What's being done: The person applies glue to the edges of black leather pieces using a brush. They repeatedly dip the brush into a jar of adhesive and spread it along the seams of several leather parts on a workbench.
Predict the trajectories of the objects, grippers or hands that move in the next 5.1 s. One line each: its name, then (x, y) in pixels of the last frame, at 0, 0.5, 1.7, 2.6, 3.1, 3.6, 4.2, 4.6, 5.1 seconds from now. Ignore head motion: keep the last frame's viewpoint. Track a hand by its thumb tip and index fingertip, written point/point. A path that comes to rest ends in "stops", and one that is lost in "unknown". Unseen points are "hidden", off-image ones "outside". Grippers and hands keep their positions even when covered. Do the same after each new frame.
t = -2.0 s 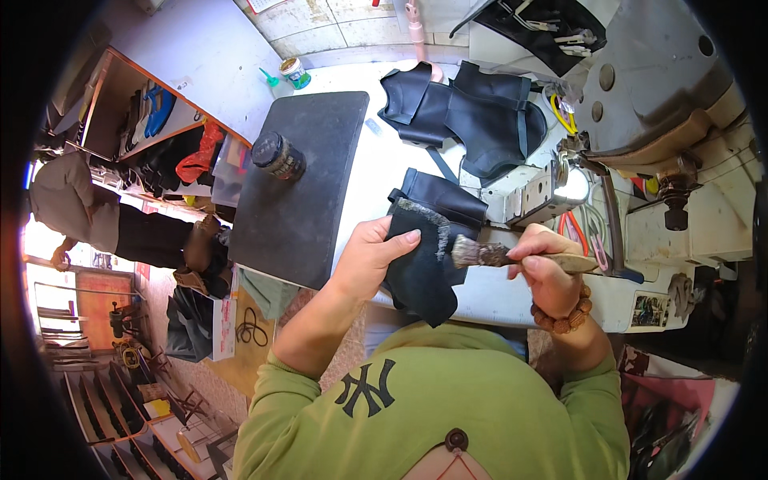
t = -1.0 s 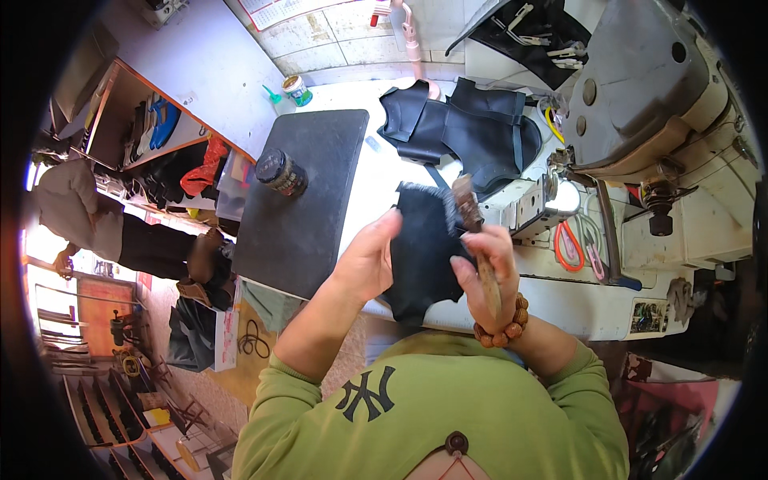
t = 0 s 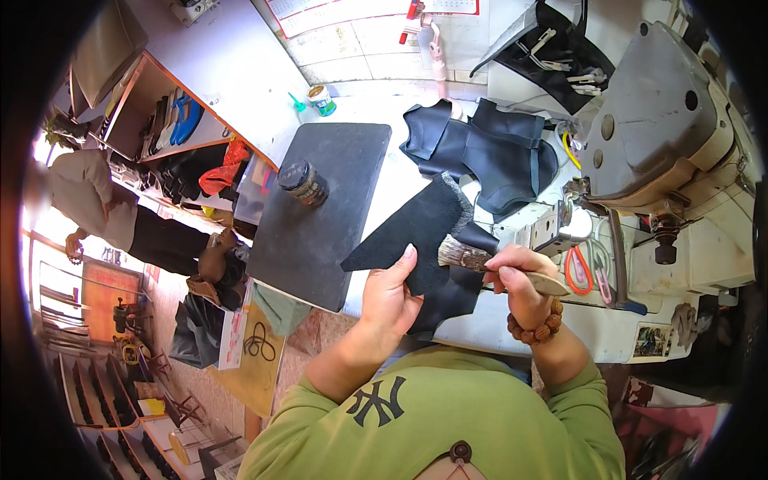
small curved black leather piece: (414, 232) (410, 231) (404, 230) (382, 222) (391, 228) (388, 231) (390, 229) (382, 225) (381, 227)
wooden-handled glue brush: (498, 266) (495, 277) (496, 267) (490, 277) (470, 294) (459, 289) (465, 290) (498, 276) (457, 291)
left hand: (407, 247)/(419, 235) (402, 244)/(408, 230) (408, 250)/(411, 242) (387, 236)/(400, 235) (385, 236)/(397, 237) (387, 239)/(398, 237) (389, 237)/(399, 238) (384, 240)/(398, 235) (382, 228)/(392, 240)
right hand: (504, 271)/(489, 267) (508, 279)/(492, 278) (502, 265)/(487, 267) (485, 282)/(483, 275) (467, 296)/(463, 287) (457, 294)/(454, 287) (452, 317)/(455, 295) (482, 290)/(482, 283) (449, 302)/(446, 295)

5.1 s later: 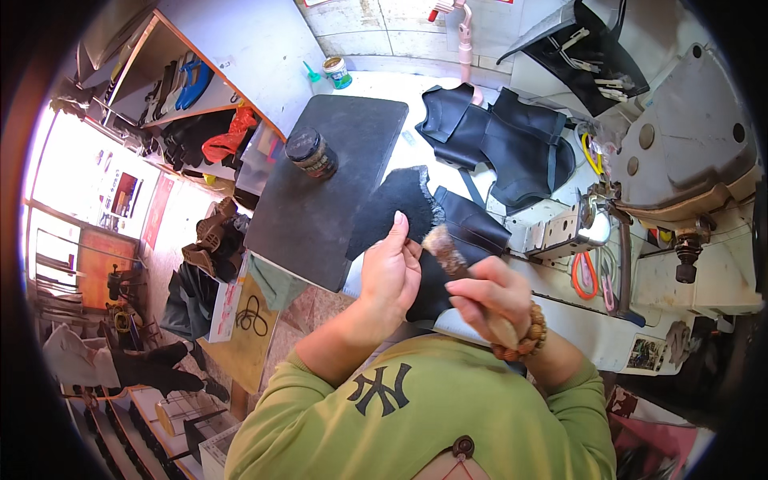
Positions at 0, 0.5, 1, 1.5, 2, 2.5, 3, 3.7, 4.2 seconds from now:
small curved black leather piece: (397, 209) (390, 202) (394, 207) (482, 248) (487, 267) (493, 263) (493, 263) (493, 263) (500, 263)
wooden-handled glue brush: (469, 283) (483, 291) (520, 276) (563, 281) (562, 318) (557, 312) (547, 314) (536, 312) (543, 333)
left hand: (394, 209)/(403, 223) (393, 210)/(401, 225) (389, 222)/(402, 220) (451, 246)/(445, 265) (480, 272)/(492, 259) (434, 274)/(422, 245) (502, 315)/(502, 273) (466, 284)/(457, 273) (503, 264)/(504, 271)
right hand: (459, 294)/(458, 286) (472, 295)/(471, 290) (512, 281)/(508, 277) (593, 281)/(565, 271) (563, 329)/(564, 309) (558, 322)/(558, 303) (552, 324)/(547, 304) (538, 326)/(536, 305) (525, 369)/(543, 336)

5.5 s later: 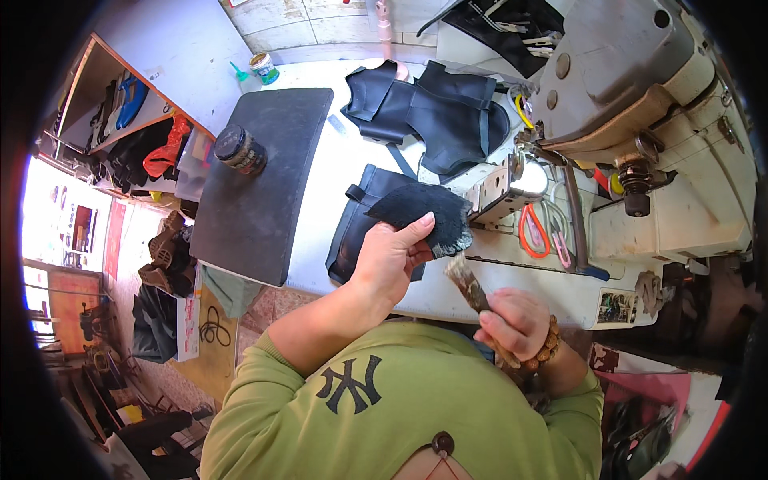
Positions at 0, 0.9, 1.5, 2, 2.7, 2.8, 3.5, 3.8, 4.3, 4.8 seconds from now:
small curved black leather piece: (425, 216) (435, 226) (426, 249) (422, 238) stops
wooden-handled glue brush: (482, 310) (535, 287) (538, 227) (544, 230) (546, 223) (549, 229) (553, 271) (547, 282) (614, 323) (604, 294)
glass glue jar: (244, 152) (244, 152) (244, 152) (244, 152) (235, 152) (234, 150) (512, 284) (505, 303) (523, 287) (545, 236)
round black jar lid: (229, 143) (229, 143) (229, 143) (229, 143) (228, 145) (227, 143) (527, 284) (533, 310) (593, 333) (586, 294)
left hand: (426, 214)/(434, 216) (420, 236)/(425, 221) (411, 249)/(410, 258) (335, 212)/(334, 216) (257, 148)/(211, 150) (257, 147)/(214, 148) (516, 305)/(519, 257) (512, 325)/(518, 274) (516, 317)/(526, 263) (541, 261)/(546, 216)
right hand: (473, 331)/(477, 318) (516, 302)/(527, 285) (522, 254)/(530, 228) (524, 252)/(533, 230) (523, 249)/(540, 222) (523, 257)/(540, 231) (507, 310)/(547, 277) (501, 320)/(535, 287) (564, 327)/(604, 319) (575, 288)/(603, 286)

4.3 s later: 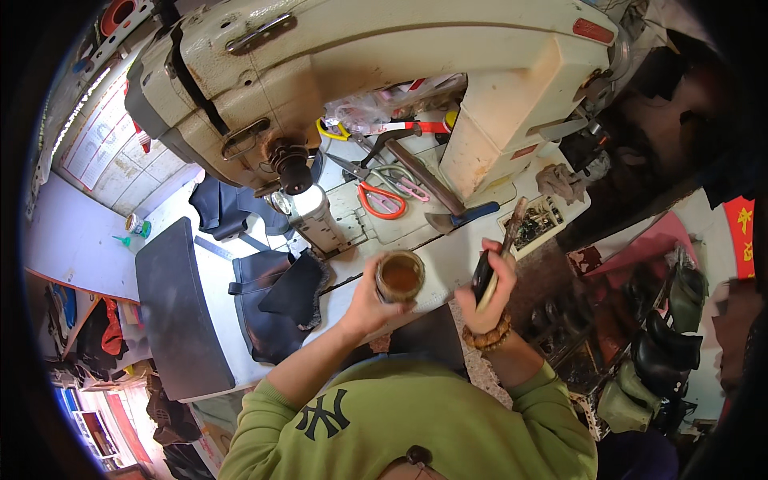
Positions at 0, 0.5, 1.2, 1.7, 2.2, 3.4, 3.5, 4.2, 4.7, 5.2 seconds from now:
small curved black leather piece: (295, 292) (295, 292) (295, 292) (295, 292) (295, 292) (295, 292) (295, 292) (313, 293) (347, 305) (376, 282)
wooden-handled glue brush: (503, 250) (502, 223) (497, 220) (504, 296) (511, 296) (421, 282) (413, 282) (397, 292) (458, 261) (464, 230)
glass glue jar: (400, 277) (401, 219) (397, 205) stops
round black jar lid: (482, 275) (483, 237) (479, 240) (487, 240) stops
blue-handled skiving knife: (463, 217) (463, 217) (463, 217) (458, 216) (466, 277) (161, 304) (154, 300) stops
left hand: (413, 305)/(392, 255) (415, 240)/(391, 202) (448, 272)/(450, 249) (486, 220)/(486, 207) (468, 286)/(472, 272) (157, 298)/(154, 288) (196, 300)/(190, 287) (278, 296)/(290, 279) (318, 291)/(328, 281) (373, 311)/(382, 273)
right hand: (452, 288)/(487, 254) (470, 238)/(495, 217) (479, 246)/(480, 232) (502, 292)/(511, 278) (498, 292)/(508, 277) (407, 304)/(411, 288) (403, 301)/(403, 285) (383, 317)/(383, 309) (425, 287)/(439, 264) (451, 275)/(453, 236)

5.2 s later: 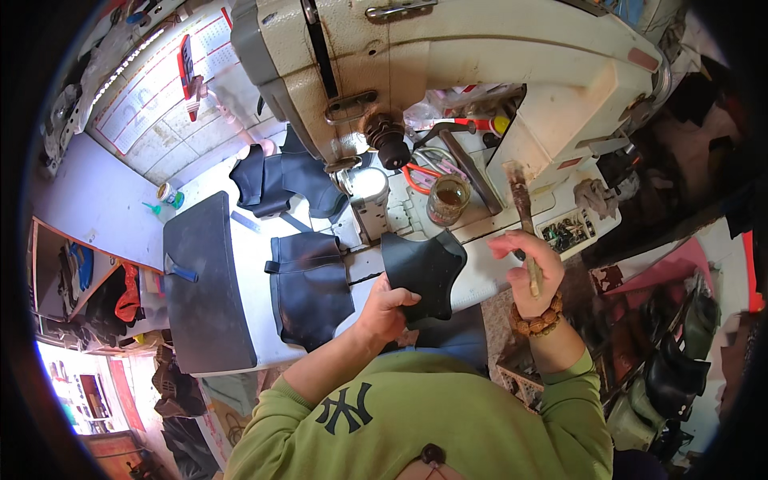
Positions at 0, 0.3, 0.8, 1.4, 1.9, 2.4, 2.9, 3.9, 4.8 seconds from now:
small curved black leather piece: (422, 272) (423, 274) (416, 265) (387, 275) (395, 272) (402, 275) (398, 284) stops
wooden-handled glue brush: (527, 226) (516, 201) (496, 202) (457, 205) stops
small dark thread snips: hidden hidden hidden hidden hidden (523, 254) (455, 267) (420, 274) (465, 279)
left hand: (418, 300)/(429, 264) (422, 273)/(430, 255) (417, 261)/(421, 246) (390, 261)/(389, 256) (401, 267)/(397, 260) (408, 272)/(404, 261) (407, 278)/(406, 263) (412, 287)/(411, 273) (406, 275)/(407, 262)
right hand: (503, 269)/(507, 233) (528, 203)/(513, 196) (482, 237)/(485, 210) (478, 214)/(469, 191) (458, 174)/(457, 169) (516, 268)/(511, 249) (461, 280)/(461, 253) (434, 282)/(437, 269) (463, 290)/(472, 272)

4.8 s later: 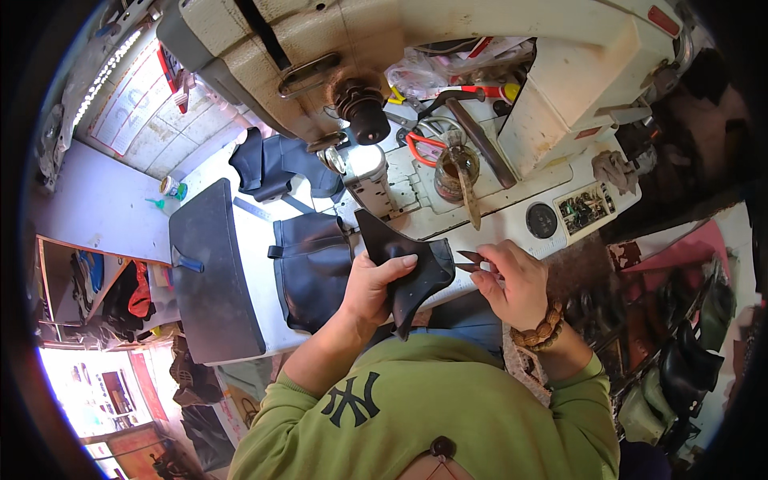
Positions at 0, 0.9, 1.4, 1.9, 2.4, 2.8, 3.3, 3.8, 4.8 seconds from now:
small curved black leather piece: (408, 266) (400, 260) (399, 262) (396, 267) (404, 261) (409, 265) (414, 253) (404, 247) (406, 242)
wooden-handled glue brush: (464, 182) (464, 182) (464, 182) (464, 182) (464, 182) (468, 181) (497, 158) (476, 158) (506, 193)
small dark thread snips: (475, 262) (447, 244) (460, 242) (515, 223) (493, 176) hidden hidden hidden hidden
left hand: (411, 258)/(412, 243) (398, 254)/(404, 231) (401, 258)/(407, 234) (402, 263)/(400, 253) (406, 253)/(404, 242) (419, 267)/(413, 253) (416, 254)/(411, 236) (421, 238)/(418, 232) (417, 227)/(416, 223)
right hand: (473, 274)/(482, 253) (456, 258)/(458, 237) (465, 256)/(472, 236) (504, 238)/(509, 225) (486, 198)/(479, 166) (478, 186)/(456, 171) (492, 159)/(488, 160) (462, 158)/(473, 161) (530, 174)/(528, 177)

